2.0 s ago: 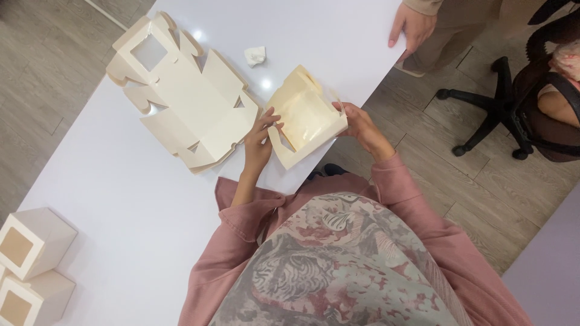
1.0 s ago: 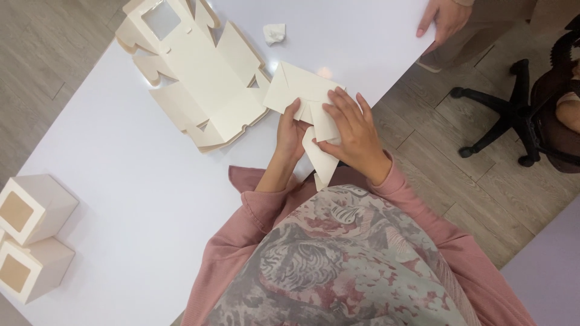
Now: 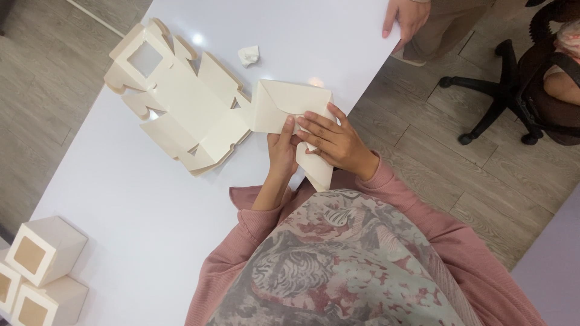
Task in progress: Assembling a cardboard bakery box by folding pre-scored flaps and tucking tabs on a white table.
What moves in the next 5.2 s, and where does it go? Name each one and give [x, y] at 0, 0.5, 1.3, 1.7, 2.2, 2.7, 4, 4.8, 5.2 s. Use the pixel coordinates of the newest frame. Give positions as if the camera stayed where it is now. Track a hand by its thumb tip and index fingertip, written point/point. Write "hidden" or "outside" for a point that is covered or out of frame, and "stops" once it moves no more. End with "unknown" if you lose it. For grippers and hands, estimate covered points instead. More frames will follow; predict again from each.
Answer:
cream cardboard bakery box with window lid: [294, 116] [297, 115] [298, 119] [303, 118] [304, 116] [312, 120] [327, 69] [286, 82] [290, 101]
left hand: [287, 118]/[293, 107] [294, 117]/[301, 111] [292, 122]/[301, 120] [295, 124]/[303, 126] [296, 120]/[302, 121] [306, 116]/[310, 116] [314, 82]/[325, 97] [277, 90]/[288, 88] [282, 106]/[286, 103]
right hand: [303, 153]/[295, 134] [304, 155]/[299, 136] [304, 164]/[302, 141] [304, 163]/[301, 137] [311, 159]/[307, 138] [317, 150]/[313, 134] [332, 67]/[336, 41] [289, 111]/[306, 37] [290, 126]/[314, 59]

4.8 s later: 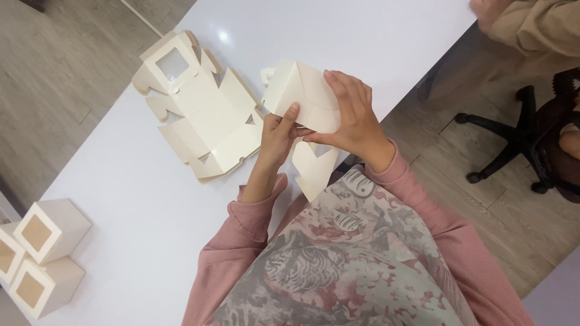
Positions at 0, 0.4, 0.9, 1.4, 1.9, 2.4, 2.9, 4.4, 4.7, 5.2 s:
cream cardboard bakery box with window lid: [303, 107] [305, 126] [294, 140] [361, 137] [323, 169] [317, 148] [299, 130] [298, 115] [298, 114] [300, 107]
left hand: [293, 112]/[303, 110] [296, 129]/[300, 125] [301, 147]/[300, 144] [253, 154]/[260, 138] [285, 126]/[307, 128] [279, 145]/[288, 136] [310, 164]/[268, 133] [304, 147]/[278, 125] [305, 142]/[284, 131] [308, 141]/[280, 111]
right hand: [303, 137]/[328, 72] [302, 150]/[333, 92] [296, 161]/[325, 110] [360, 123]/[376, 113] [337, 145]/[342, 115] [338, 123]/[339, 113] [330, 154]/[341, 116] [315, 143]/[325, 106] [314, 140]/[324, 118] [321, 141]/[330, 86]

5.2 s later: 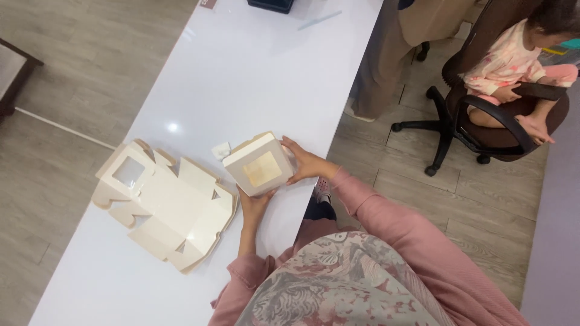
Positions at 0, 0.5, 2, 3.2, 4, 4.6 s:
cream cardboard bakery box with window lid: [260, 164] [265, 157] [280, 153] [279, 183] [276, 173] [273, 183]
left hand: [277, 191]/[244, 173] [279, 183]/[250, 170] [258, 166]/[250, 158] [254, 188]/[258, 181] [248, 187]/[254, 178] [248, 184]/[252, 194]
right hand: [287, 187]/[279, 139] [284, 179]/[285, 132] [312, 145]/[303, 145] [313, 166]/[309, 141] [297, 136]/[288, 148] [289, 149]/[307, 162]

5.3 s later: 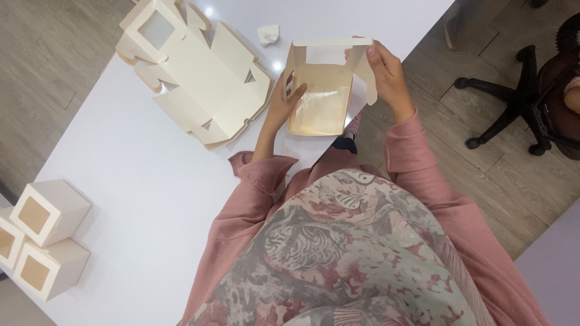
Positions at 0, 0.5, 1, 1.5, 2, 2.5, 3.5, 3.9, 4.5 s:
cream cardboard bakery box with window lid: [324, 91] [323, 90] [329, 96] [326, 103] [346, 105] [331, 88] [321, 74] stops
left hand: [304, 84]/[294, 65] [302, 88]/[302, 72] [309, 92]/[304, 74] [295, 90]/[294, 82] [323, 126]/[312, 96] [323, 139]/[315, 94] [303, 89]/[280, 72] [287, 88]/[278, 71] [307, 80]/[290, 62]
right hand: [370, 47]/[353, 45] [360, 49]/[340, 54] [352, 70]/[344, 52] [342, 78]/[353, 53] [325, 95]/[332, 73] [339, 61]/[316, 72] [356, 83]/[372, 66] [354, 74]/[358, 58] [339, 75]/[356, 53]

